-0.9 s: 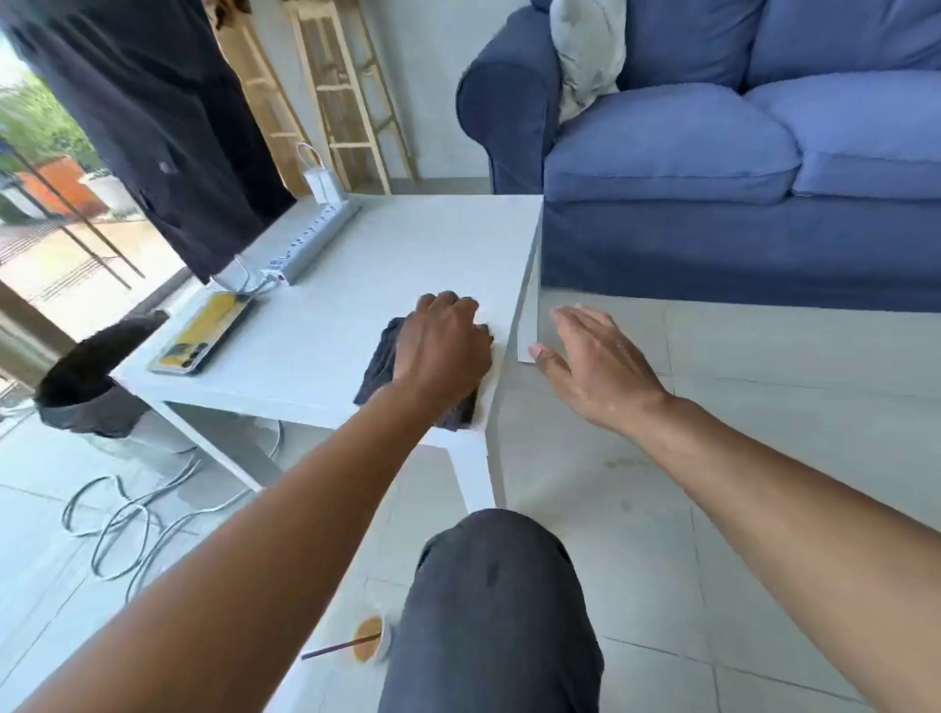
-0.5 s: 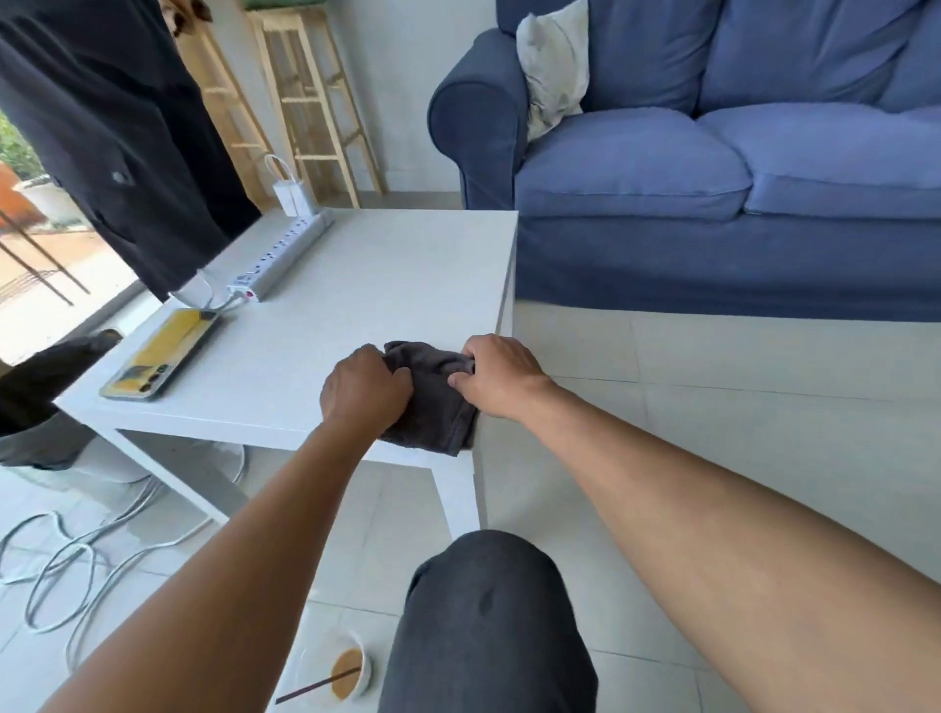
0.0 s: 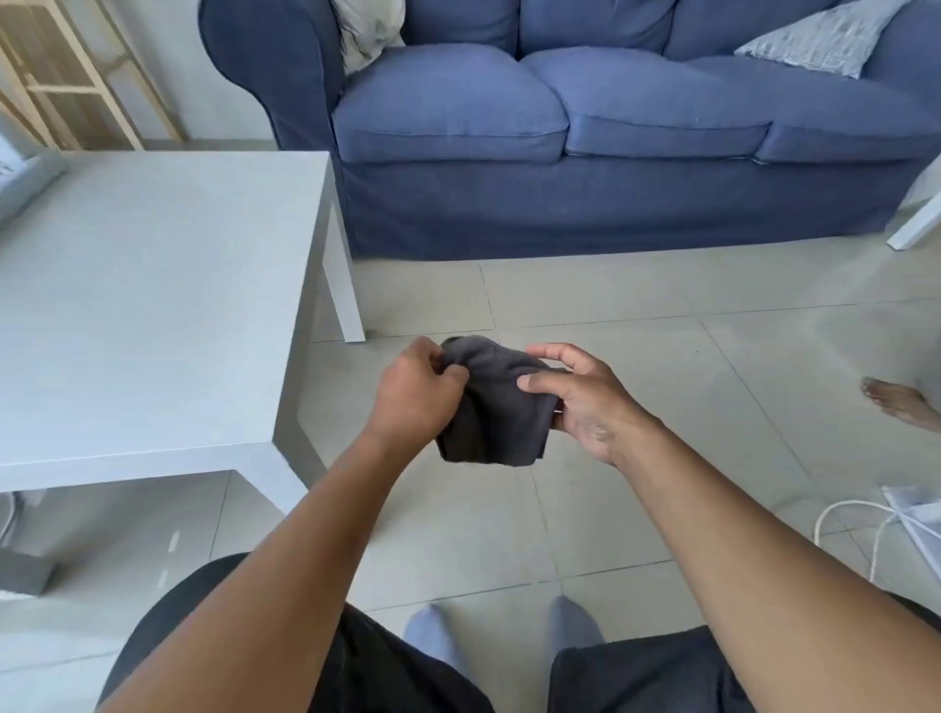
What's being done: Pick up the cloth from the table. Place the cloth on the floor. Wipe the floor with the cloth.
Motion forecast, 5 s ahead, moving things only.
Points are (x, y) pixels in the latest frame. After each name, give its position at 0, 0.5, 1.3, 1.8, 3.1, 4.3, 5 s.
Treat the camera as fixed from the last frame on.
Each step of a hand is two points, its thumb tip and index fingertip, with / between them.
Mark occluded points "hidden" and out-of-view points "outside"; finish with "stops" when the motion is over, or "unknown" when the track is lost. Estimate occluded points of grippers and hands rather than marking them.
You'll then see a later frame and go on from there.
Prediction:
dark gray folded cloth: (494, 401) (474, 489) (490, 487) (495, 436) (510, 401) (614, 444) (608, 437)
left hand: (459, 377)/(453, 379) (434, 490)/(414, 472) (434, 463)/(426, 428) (436, 466)/(428, 430) (459, 465)/(449, 429) (463, 467)/(475, 425) (470, 466)/(463, 424)
right hand: (523, 399)/(524, 369) (501, 480)/(503, 452) (477, 514)/(473, 484) (479, 466)/(479, 439) (492, 421)/(493, 401) (594, 457)/(600, 436) (586, 447)/(593, 426)

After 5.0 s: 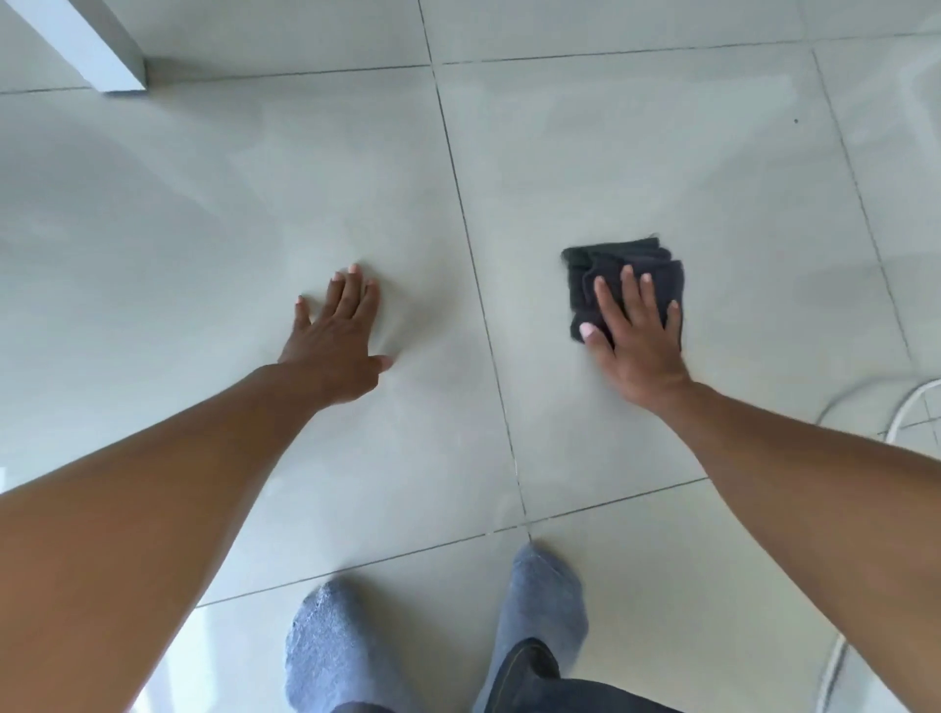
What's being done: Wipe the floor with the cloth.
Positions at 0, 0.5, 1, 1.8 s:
dark gray folded cloth: (623, 294) (500, 381) (519, 233) (460, 278)
left hand: (382, 354)/(365, 277) (381, 356)/(326, 271) stops
right hand: (584, 312)/(599, 270) (489, 440)/(475, 389) (465, 262)/(484, 220) (410, 320)/(424, 265)

